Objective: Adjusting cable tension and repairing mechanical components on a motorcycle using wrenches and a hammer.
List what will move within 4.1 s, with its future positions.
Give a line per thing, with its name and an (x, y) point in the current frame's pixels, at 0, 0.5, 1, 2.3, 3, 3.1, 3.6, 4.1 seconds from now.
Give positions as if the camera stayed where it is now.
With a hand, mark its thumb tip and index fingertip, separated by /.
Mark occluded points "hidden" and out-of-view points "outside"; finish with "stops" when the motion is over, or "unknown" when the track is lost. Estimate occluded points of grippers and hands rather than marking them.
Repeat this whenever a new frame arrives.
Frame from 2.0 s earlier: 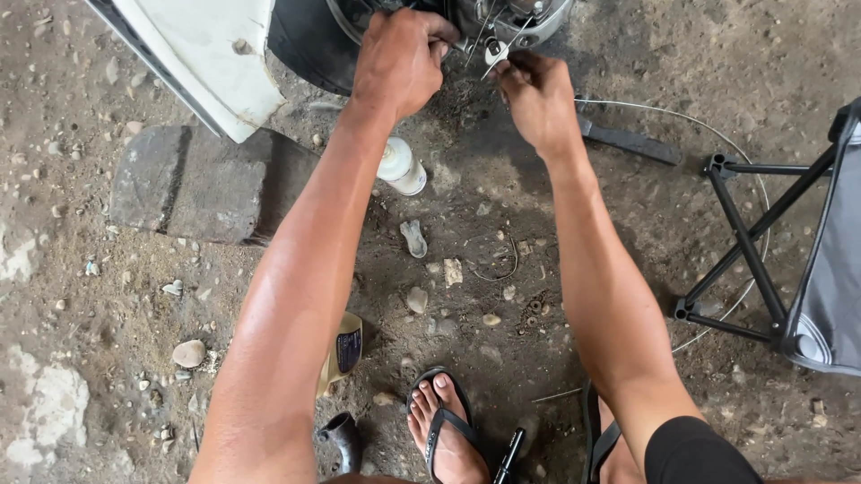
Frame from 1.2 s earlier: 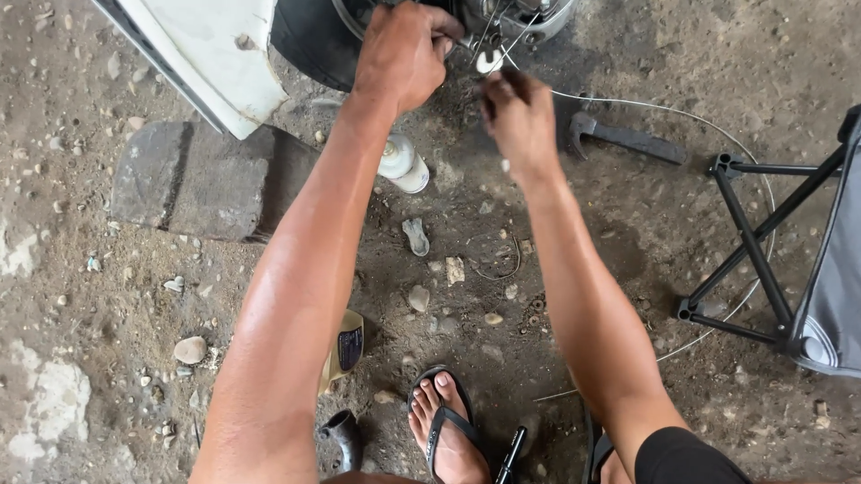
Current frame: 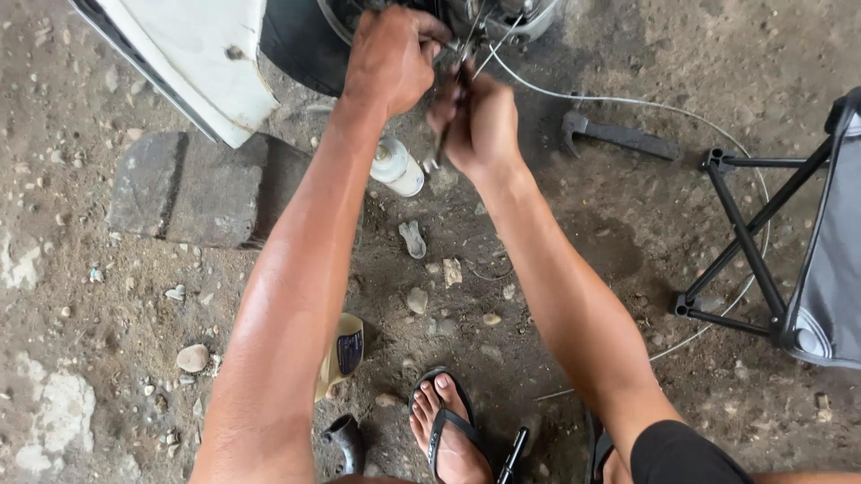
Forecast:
silver open-end wrench: (448, 118) (503, 73) (472, 98) (492, 99) (512, 68) (510, 67) (513, 90) (495, 97)
right hand: (458, 82)/(462, 85) (499, 73)/(481, 83) (477, 78)/(469, 87) (490, 73)/(478, 86) (507, 69)/(486, 80) (507, 66)/(488, 84) (515, 80)/(488, 89) (504, 100)/(487, 98)

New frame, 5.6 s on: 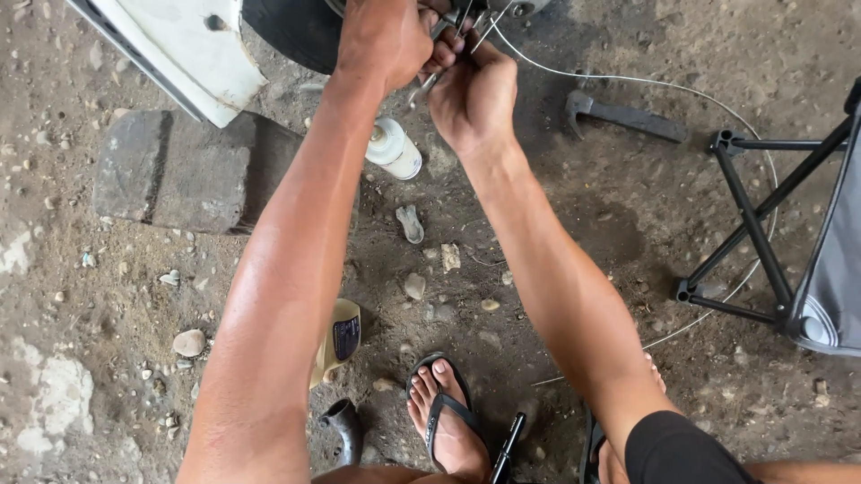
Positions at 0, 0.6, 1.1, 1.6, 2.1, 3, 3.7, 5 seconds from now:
silver open-end wrench: (441, 65) (508, 47) (445, 67) (510, 47) (491, 78) (513, 41) (491, 52) (500, 41)
left hand: (432, 17)/(437, 21) (427, 19)/(431, 18) (428, 14)/(423, 23) (423, 18)/(429, 23) (424, 19)/(426, 23) (417, 23)/(424, 34) (413, 22)/(424, 35) (428, 19)/(430, 20)
right hand: (467, 40)/(468, 37) (504, 50)/(483, 60) (465, 39)/(470, 33) (504, 39)/(485, 59) (493, 40)/(476, 49) (498, 35)/(489, 57) (490, 49)/(473, 65) (481, 28)/(491, 58)

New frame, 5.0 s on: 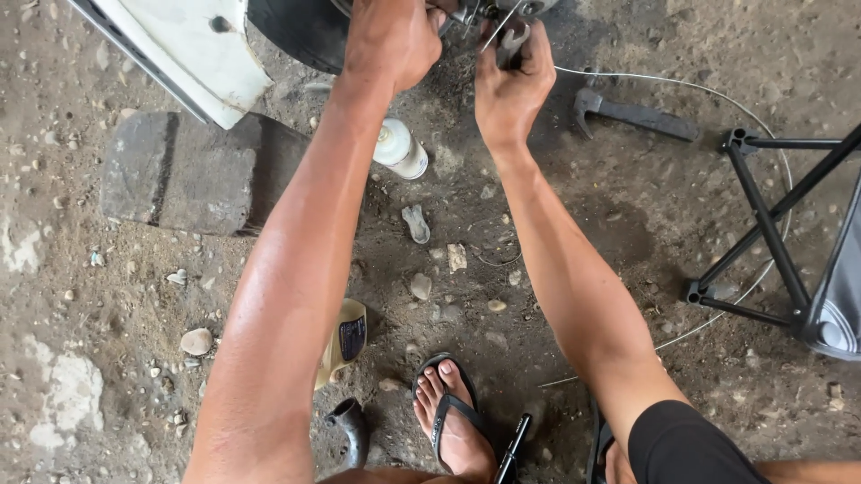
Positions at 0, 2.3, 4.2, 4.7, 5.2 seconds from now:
silver open-end wrench: (510, 40) (498, 35) (491, 36) (495, 43) (517, 36)
right hand: (491, 27)/(501, 58) (490, 18)/(489, 40) (488, 28)/(492, 44) (492, 26)/(491, 29) (495, 16)/(485, 48)

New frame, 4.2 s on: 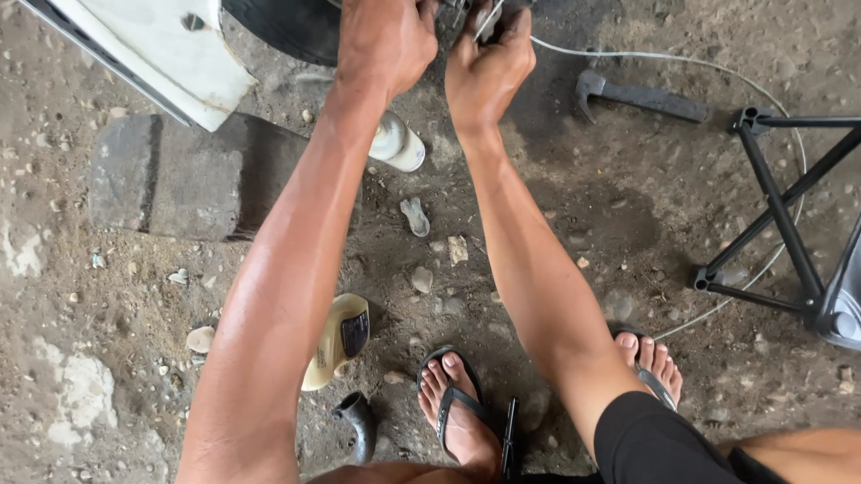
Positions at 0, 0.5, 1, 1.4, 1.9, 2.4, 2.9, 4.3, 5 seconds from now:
silver open-end wrench: (486, 21) (489, 28) (513, 21) (484, 29) (494, 20) (493, 25) (557, 130) stops
claw hammer with dark handle: (639, 97) (639, 97) (639, 97) (639, 97) (639, 97) (639, 97) (639, 97) (533, 67) (574, 85)
right hand: (482, 12)/(486, 30) (486, 11)/(485, 14) outside/(479, 34) (487, 11)/(486, 20) (483, 3)/(481, 36) (480, 9)/(485, 24) (574, 136)/(582, 85) (533, 73)/(538, 78) (576, 98)/(586, 89)

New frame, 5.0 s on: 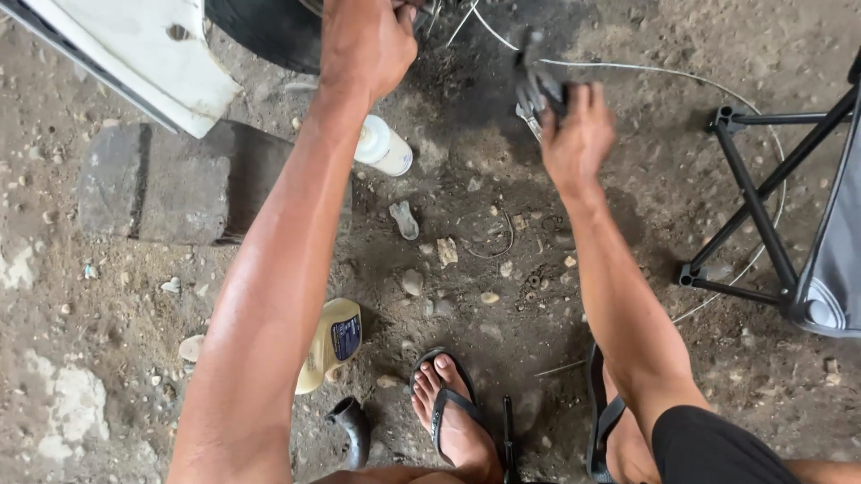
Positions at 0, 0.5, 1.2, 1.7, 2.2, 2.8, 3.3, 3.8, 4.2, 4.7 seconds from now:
silver open-end wrench: (535, 129) (535, 129) (540, 129) (499, 47) (473, 62) (445, 96) (496, 59) (453, 88) (439, 82) (490, 56)
claw hammer with dark handle: (549, 89) (602, 109) stops
left hand: (410, 15)/(407, 18) (410, 12)/(408, 18) (406, 16)/(409, 19) (401, 17)/(409, 23) (403, 16)/(411, 16) (405, 20)/(412, 25) (402, 19)/(405, 27) (400, 14)/(405, 33) (399, 11)/(399, 30) (385, 25)/(396, 46)
right hand: (555, 102)/(564, 93) (541, 149)/(552, 132) (550, 137)/(547, 130) (503, 44)/(497, 45) (478, 56)/(464, 64) (456, 73)/(441, 86) (496, 48)/(486, 56) (462, 54)/(446, 71) (451, 60)/(437, 69) (487, 51)/(470, 61)

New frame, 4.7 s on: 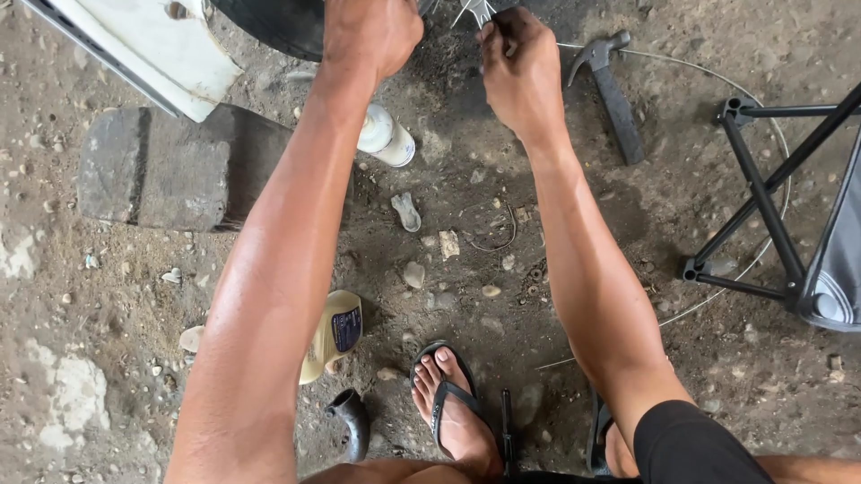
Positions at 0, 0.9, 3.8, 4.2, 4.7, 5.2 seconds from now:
silver open-end wrench: (498, 34) (460, 65) (482, 35) (473, 68) (453, 69) (435, 57)
left hand: (390, 6)/(401, 28) (377, 32)/(373, 52) unknown
right hand: (494, 32)/(476, 42) (466, 35)/(454, 45) (489, 34)/(470, 46) (476, 38)/(463, 46) (464, 34)/(450, 43) (449, 23)/(458, 23)

